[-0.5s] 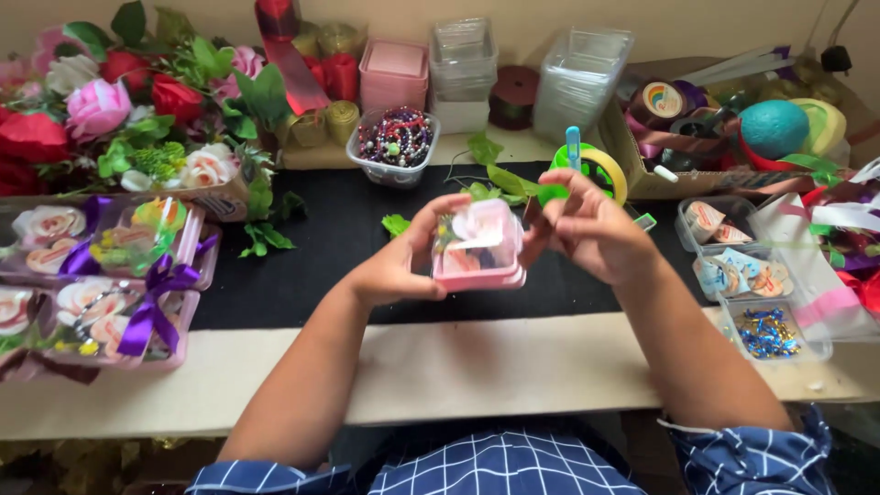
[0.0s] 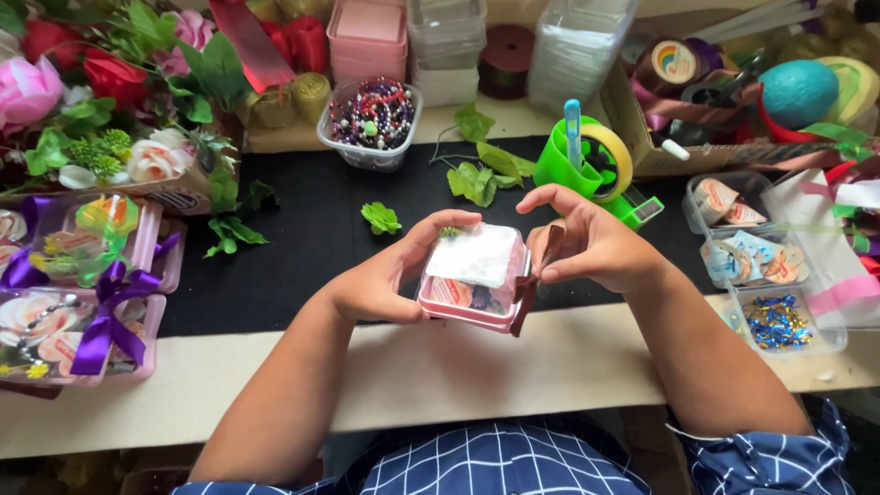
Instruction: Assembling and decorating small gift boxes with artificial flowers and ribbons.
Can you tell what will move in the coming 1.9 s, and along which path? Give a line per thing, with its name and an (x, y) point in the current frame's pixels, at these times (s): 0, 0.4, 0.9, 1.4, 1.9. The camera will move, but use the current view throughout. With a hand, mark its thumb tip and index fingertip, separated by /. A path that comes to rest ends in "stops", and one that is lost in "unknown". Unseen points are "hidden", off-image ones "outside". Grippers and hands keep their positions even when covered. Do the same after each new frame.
small pink gift box with clear lid: (473, 276) (471, 274) (460, 269) (455, 281) (452, 290)
brown ribbon bow: (535, 272) (525, 272) (512, 276) (496, 300) (494, 315)
left hand: (430, 322)/(476, 219) (439, 319)/(477, 217) (427, 313)/(459, 205) (412, 318)/(471, 217) (407, 321)/(472, 223)
right hand: (547, 279)/(521, 211) (532, 280)/(517, 215) (514, 284)/(530, 277) (511, 317)/(500, 289) (505, 332)/(488, 270)

